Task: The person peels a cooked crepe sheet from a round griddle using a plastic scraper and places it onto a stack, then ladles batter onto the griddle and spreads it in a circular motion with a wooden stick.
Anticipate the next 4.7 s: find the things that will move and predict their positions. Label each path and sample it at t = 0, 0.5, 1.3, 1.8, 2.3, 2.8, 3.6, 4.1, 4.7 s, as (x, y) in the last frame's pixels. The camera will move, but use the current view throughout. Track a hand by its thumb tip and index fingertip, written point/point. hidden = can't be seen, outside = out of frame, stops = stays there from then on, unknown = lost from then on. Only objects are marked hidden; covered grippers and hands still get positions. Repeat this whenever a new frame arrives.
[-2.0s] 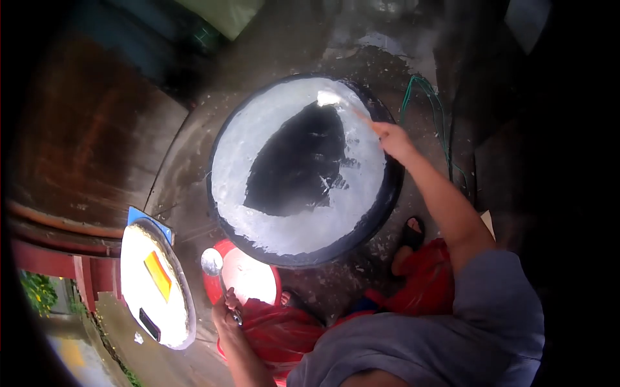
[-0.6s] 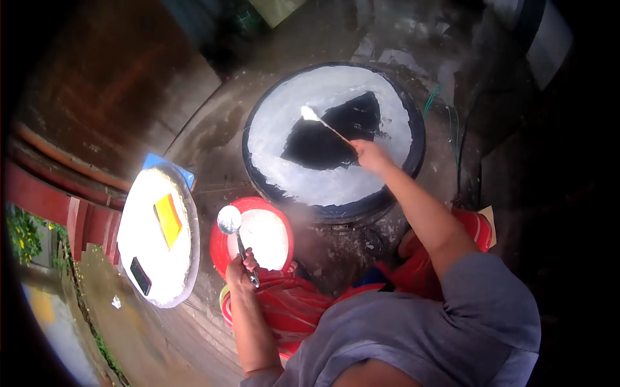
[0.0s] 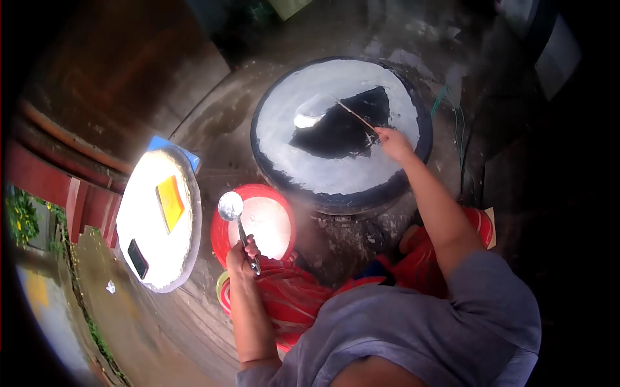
wooden spreading stick: (362, 120) (330, 158) (345, 146) (380, 125) (406, 121) (411, 115) (359, 136) (346, 155) (351, 156)
right hand: (380, 141)/(374, 137) (357, 184)/(345, 164) (373, 175)/(368, 159) (399, 158)/(396, 143) (420, 153)/(418, 140) (418, 127)/(415, 123) (378, 152)/(373, 147) (371, 169)/(366, 163) (383, 189)/(373, 169)

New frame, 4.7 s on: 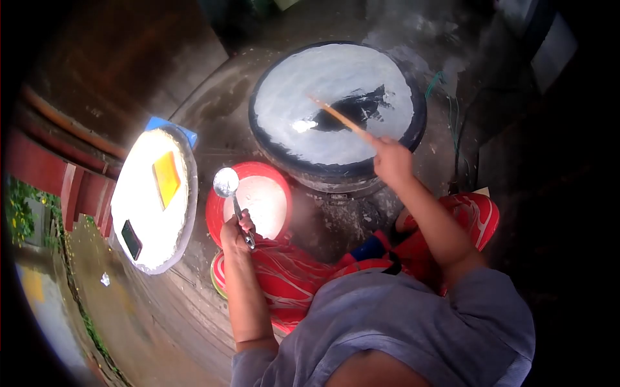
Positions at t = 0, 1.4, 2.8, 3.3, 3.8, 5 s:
wooden spreading stick: (349, 123) (401, 120) (370, 138) (382, 145) (366, 160) (384, 156)
right hand: (380, 156)/(370, 135) (414, 157)/(413, 139) (391, 156)/(389, 148) (401, 172)/(395, 155) (390, 193)/(383, 172) (406, 179)/(403, 169)

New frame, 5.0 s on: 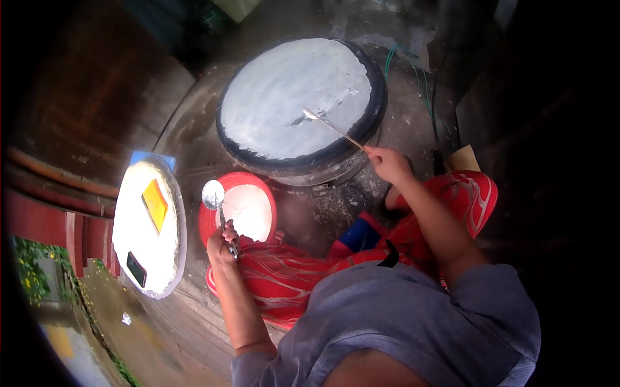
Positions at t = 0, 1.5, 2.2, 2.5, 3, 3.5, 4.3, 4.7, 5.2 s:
wooden spreading stick: (346, 136) (290, 181) (326, 190) (331, 169) (354, 136) (350, 143) (346, 165) (369, 135) (359, 129)
metal ladle: (221, 215) (216, 225) stops
left hand: (221, 226)/(226, 224) (217, 235)/(224, 230) stops
right hand: (373, 154)/(368, 144) (316, 194)/(317, 211) (346, 197)/(339, 185) (360, 191)/(356, 183) (369, 152)/(364, 147) (369, 169)/(368, 158) (372, 189)/(367, 182) (384, 164)/(380, 147) (378, 153)/(373, 144)

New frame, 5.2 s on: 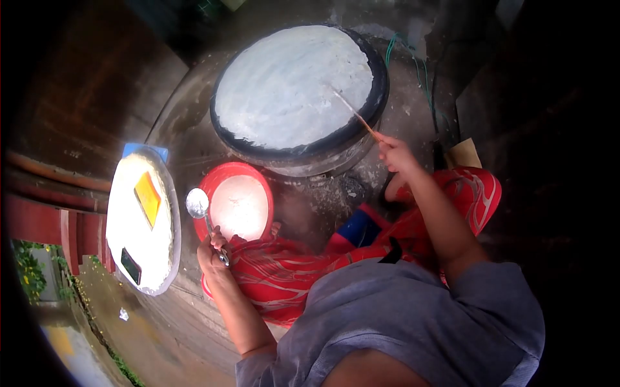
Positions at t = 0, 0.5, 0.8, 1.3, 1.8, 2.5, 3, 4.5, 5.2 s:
wooden spreading stick: (360, 119) (343, 108) (317, 118) (247, 188) (228, 246) (228, 251) (233, 239) (242, 192) (242, 192)
metal ladle: (207, 222) (190, 223) (207, 233) (246, 226) stops
yellow plastic scraper: (147, 199) (147, 199) (147, 199) (147, 199) (147, 199) (147, 199) (147, 199) (139, 199) (311, 87)
left hand: (208, 232)/(215, 228) (186, 235)/(194, 229) (198, 247)/(206, 243) (244, 260)/(244, 259) (255, 293)/(261, 291) (253, 287)/(261, 286) (246, 298)/(251, 301) (144, 210)/(144, 212) (175, 212)/(162, 205)
right hand: (380, 144)/(375, 135) (354, 147)/(349, 126) (342, 152)/(335, 131) (273, 187)/(261, 180) (220, 237)/(220, 240) (221, 241)/(221, 248) (228, 230)/(226, 235) (293, 207)/(286, 204) (327, 81)/(331, 74)

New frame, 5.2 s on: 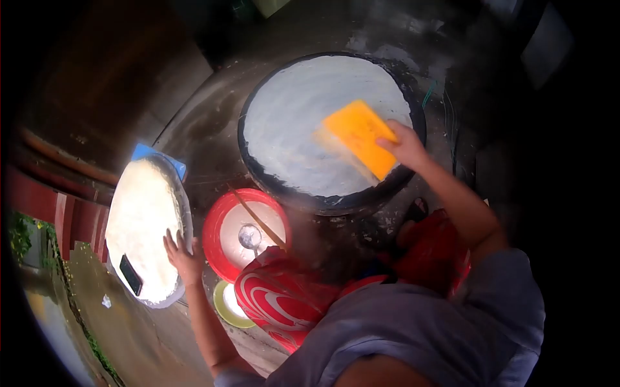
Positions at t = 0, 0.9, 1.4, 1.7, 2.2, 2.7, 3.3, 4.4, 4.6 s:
yellow plastic scraper: (358, 140) (390, 60) (288, 61) (233, 131) (317, 240) (436, 126) (362, 231) (328, 200) (325, 181)
large thin crepe sheet: (320, 124) (320, 124) (320, 124) (320, 124) (320, 124) (320, 124) (320, 124) (329, 117) (328, 113)
left hand: (193, 241)/(178, 232) (177, 252)/(169, 249) (176, 253)/(169, 249) (177, 253)/(170, 248) (179, 253)/(170, 248) (184, 254)/(171, 248) (180, 250)/(168, 245) (305, 165)/(305, 161) (307, 154)/(305, 151)
right hand: (378, 141)/(382, 132) (397, 57)/(401, 45) (292, 52)/(281, 43) (238, 109)/(221, 110) (318, 229)/(314, 228) (440, 125)/(448, 122) (375, 237)/(381, 221) (352, 208)/(344, 200) (349, 188)/(343, 182)

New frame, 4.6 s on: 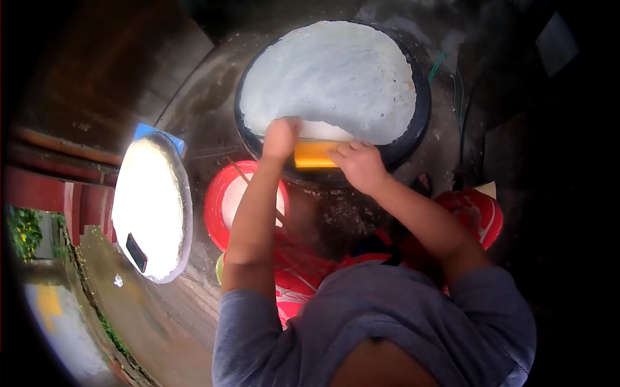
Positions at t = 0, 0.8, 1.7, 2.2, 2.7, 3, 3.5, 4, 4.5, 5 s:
yellow plastic scraper: (319, 154) (357, 207) (366, 232) (376, 184) (235, 80) (91, 114) (158, 217) (188, 225) (175, 226) (175, 222)
large thin crepe sheet: (327, 83) (329, 85) (330, 104) (304, 121) (213, 167) (124, 142) (112, 208) (143, 214) (129, 211) (131, 207)
black smartphone: (137, 253) (137, 253) (137, 253) (137, 253) (137, 253) (137, 253) (137, 253) (139, 257) (142, 261) (145, 265)
left hand: (301, 125)/(300, 123) (295, 147)/(294, 134) (336, 191)/(341, 170) (233, 149)/(231, 150) (116, 220)/(113, 216) (64, 200)/(63, 194) (117, 265)/(112, 259) (146, 269)/(144, 264) (144, 266)/(142, 264) (142, 266)/(134, 275)
right hand: (342, 162)/(336, 155) (385, 215)/(376, 202) (388, 234)/(378, 223) (389, 146)/(376, 134) (195, 49)/(188, 38) (45, 92)/(49, 83) (132, 195)/(127, 194) (164, 209)/(162, 212) (149, 209)/(149, 208) (149, 206)/(150, 204)

